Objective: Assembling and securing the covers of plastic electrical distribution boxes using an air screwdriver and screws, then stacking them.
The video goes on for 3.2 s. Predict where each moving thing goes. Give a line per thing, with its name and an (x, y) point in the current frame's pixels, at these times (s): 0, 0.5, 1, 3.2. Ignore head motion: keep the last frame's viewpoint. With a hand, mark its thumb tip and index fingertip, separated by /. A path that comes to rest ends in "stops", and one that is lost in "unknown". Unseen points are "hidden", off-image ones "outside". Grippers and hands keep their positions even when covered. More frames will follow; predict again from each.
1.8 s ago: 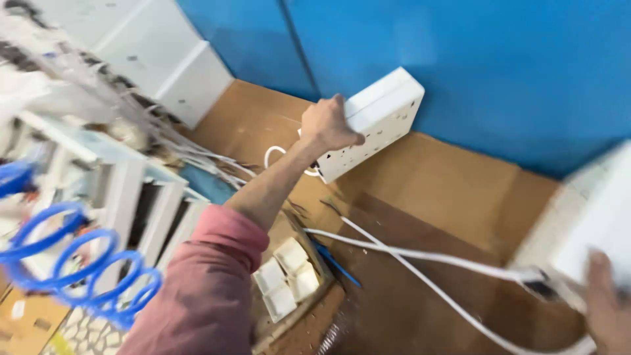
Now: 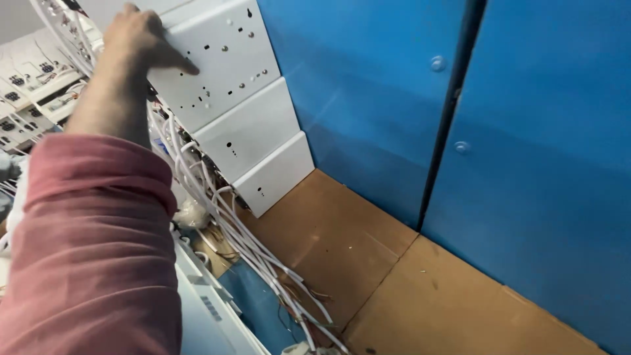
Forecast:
white distribution box with cable: (209, 61) (194, 48) (347, 198) outside
white distribution box with cable: (246, 129) (246, 129) hidden (284, 173)
left hand: (193, 76)/(164, 39) (188, 73)/(156, 20) (319, 218)/(336, 163) (292, 176)/(266, 146)

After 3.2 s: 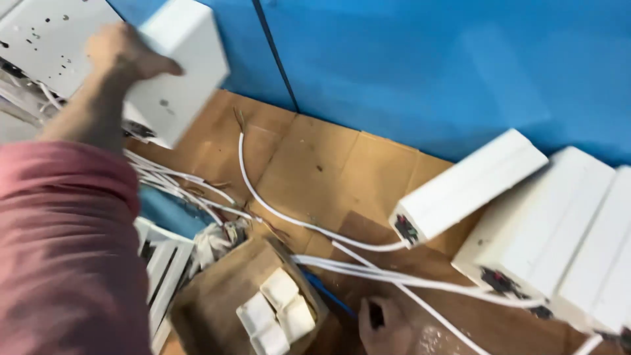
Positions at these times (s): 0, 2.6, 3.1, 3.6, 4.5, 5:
white distribution box with cable: (173, 74) (460, 188) stops
white distribution box with cable: hidden (163, 78) (200, 75) hidden hidden outside
left hand: (176, 72)/(143, 47) (169, 83)/(129, 61) (206, 86)/(180, 68) (303, 132)/(279, 114) unknown

